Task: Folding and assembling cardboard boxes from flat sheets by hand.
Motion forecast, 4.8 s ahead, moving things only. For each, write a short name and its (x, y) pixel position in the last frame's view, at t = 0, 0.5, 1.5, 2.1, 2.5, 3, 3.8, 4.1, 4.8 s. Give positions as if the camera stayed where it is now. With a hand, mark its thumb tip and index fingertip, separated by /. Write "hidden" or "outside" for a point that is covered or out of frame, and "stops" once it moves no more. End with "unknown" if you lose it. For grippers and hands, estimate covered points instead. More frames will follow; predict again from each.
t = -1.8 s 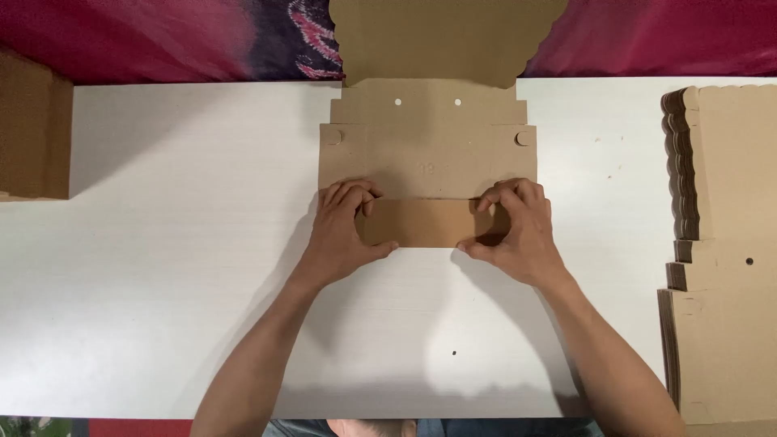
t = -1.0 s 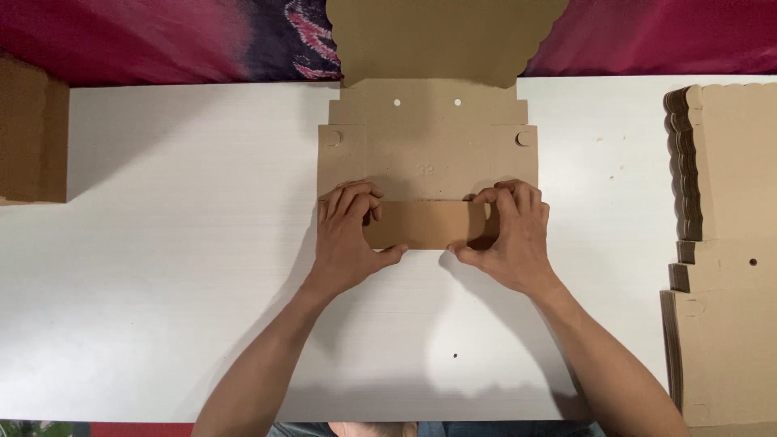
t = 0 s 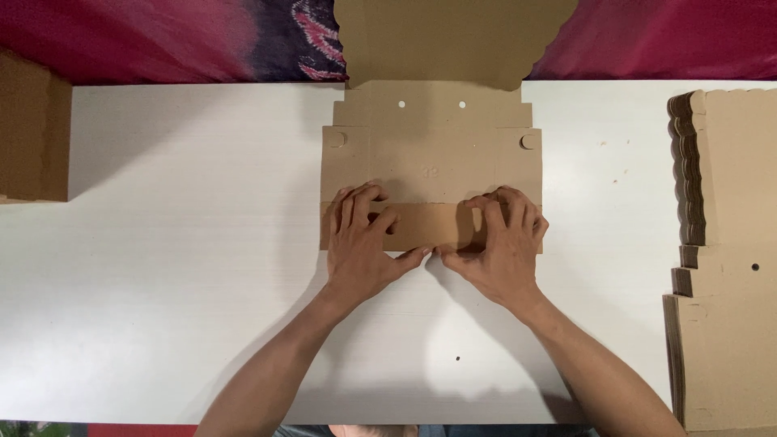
flat cardboard box blank: (432, 130) (432, 127) (430, 123) (430, 124) (431, 124) (432, 125) (449, 146) (438, 171) (450, 207)
left hand: (424, 251)/(394, 234) (421, 256)/(390, 241) (415, 247)/(398, 226) (423, 253)/(397, 225) (423, 238)/(395, 229) (419, 233)/(409, 213) (438, 260)/(442, 249) (438, 286)/(438, 261) (435, 324)/(441, 296)
right hand: (439, 249)/(466, 205) (437, 251)/(464, 208) (436, 240)/(462, 205) (435, 247)/(462, 204) (435, 236)/(463, 202) (440, 234)/(461, 209) (459, 262)/(453, 262) (447, 295)/(438, 268) (450, 332)/(440, 300)

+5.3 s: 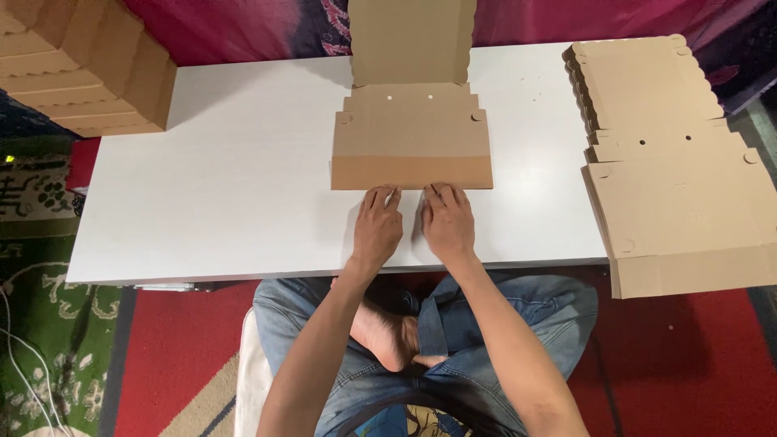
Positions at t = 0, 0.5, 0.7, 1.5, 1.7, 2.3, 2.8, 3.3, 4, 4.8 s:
flat cardboard box blank: (410, 113) (409, 117) (409, 119) (421, 143) (424, 139) (423, 137) (418, 138) (420, 124) (421, 124) (419, 131)
left hand: (393, 210)/(401, 191) (366, 217)/(371, 196) (366, 224)/(372, 201) (382, 248)/(390, 223) (403, 246)/(412, 219) (414, 235)/(411, 213) (393, 243)/(376, 218) (392, 226)/(387, 201) (403, 229)/(401, 201) (408, 239)/(384, 215)
right hand: (427, 204)/(426, 188) (453, 204)/(458, 190) (453, 207)/(460, 192) (448, 238)/(453, 223) (425, 236)/(426, 219) (420, 234)/(427, 214) (448, 236)/(460, 218) (440, 222)/(440, 203) (418, 219)/(421, 202) (454, 227)/(463, 213)

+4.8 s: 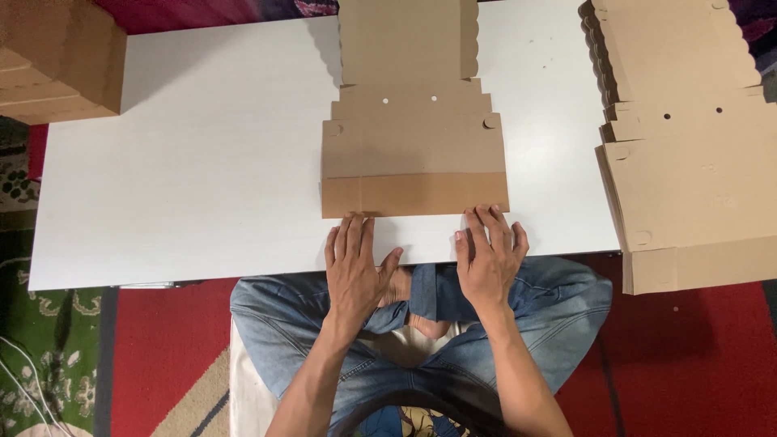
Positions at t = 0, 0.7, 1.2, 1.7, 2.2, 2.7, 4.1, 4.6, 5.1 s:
left hand: (402, 248)/(374, 219) (413, 248)/(405, 220) (409, 247)/(396, 218) (401, 250)/(372, 223) (416, 252)/(422, 223) (391, 257)/(390, 226) (402, 252)/(413, 220) (394, 254)/(383, 223) (392, 244)/(380, 218)
right hand: (454, 231)/(464, 214) (415, 240)/(413, 220) (414, 237)/(420, 218) (452, 233)/(463, 218) (421, 242)/(421, 227) (438, 245)/(448, 227) (419, 240)/(415, 220) (445, 235)/(451, 219) (456, 225)/(458, 212)

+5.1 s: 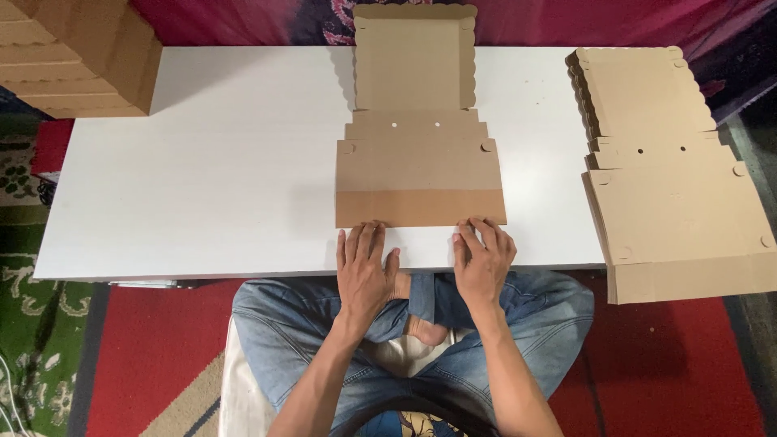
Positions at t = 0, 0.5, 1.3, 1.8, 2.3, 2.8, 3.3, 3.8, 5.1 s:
flat cardboard box blank: (416, 141) (414, 132) (416, 144) (416, 140) (416, 142) (416, 163) (415, 165) (414, 142) (412, 139)
left hand: (396, 250)/(385, 225) (407, 239)/(411, 216) (389, 257)/(375, 231) (396, 225)/(377, 205) (397, 215)/(378, 200) (389, 243)/(379, 226) (392, 255)/(379, 233) (402, 227)/(380, 200) (412, 207)/(390, 175)
right hand: (454, 235)/(456, 224) (415, 233)/(414, 218) (450, 249)/(464, 233) (441, 215)/(457, 202) (441, 210)/(454, 199) (450, 236)/(455, 232) (444, 256)/(458, 238) (440, 223)/(454, 202) (423, 201)/(444, 175)

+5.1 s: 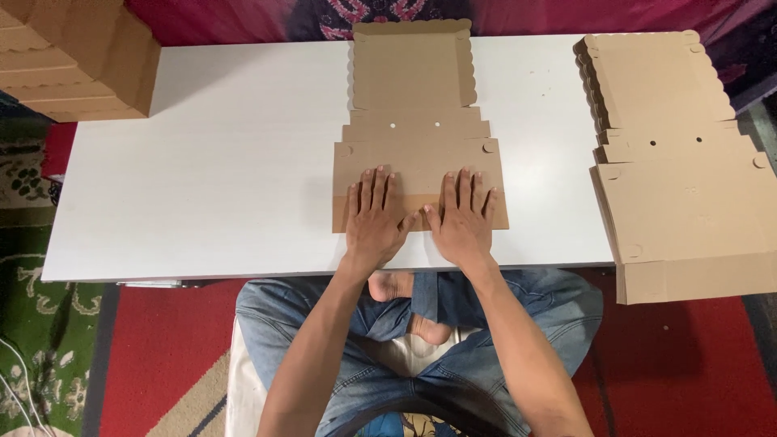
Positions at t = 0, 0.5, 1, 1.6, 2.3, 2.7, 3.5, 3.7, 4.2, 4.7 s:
left hand: (415, 211)/(394, 178) (417, 202)/(399, 173) (389, 203)/(371, 174) (412, 206)/(389, 180) (387, 198)/(377, 173) (372, 197)/(363, 172) (409, 195)/(391, 170) (393, 198)/(387, 173) (362, 202)/(357, 177) (422, 200)/(410, 175)
right hand: (427, 204)/(449, 177) (422, 198)/(439, 170) (443, 202)/(464, 173) (426, 204)/(443, 177) (439, 199)/(456, 174) (467, 192)/(481, 172) (417, 195)/(436, 171) (428, 198)/(438, 173) (461, 203)/(466, 181) (426, 199)/(432, 175)

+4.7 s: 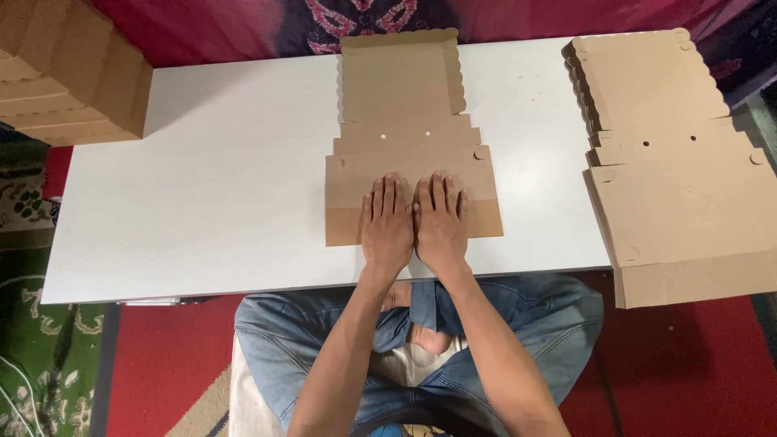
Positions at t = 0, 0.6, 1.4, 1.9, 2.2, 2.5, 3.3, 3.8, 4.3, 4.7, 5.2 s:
flat cardboard box blank: (408, 152) (406, 161) (403, 162) stops
left hand: (412, 206)/(400, 182) (379, 219)/(370, 194) (363, 224)/(357, 208) (389, 252)/(363, 213) (389, 255)/(365, 221) (384, 256)/(366, 231) (370, 277)/(366, 270) (367, 293)/(360, 281) (363, 288)/(360, 283) (368, 287)/(365, 278) (427, 273)/(419, 242)
right hand: (416, 205)/(422, 181) (425, 226)/(438, 194) (438, 244)/(456, 200) (437, 250)/(462, 204) (443, 251)/(467, 214) (453, 252)/(471, 228) (478, 271)/(478, 265) (465, 294)/(472, 282) (463, 289)/(474, 282) (471, 275)/(475, 276) (458, 215)/(466, 194)

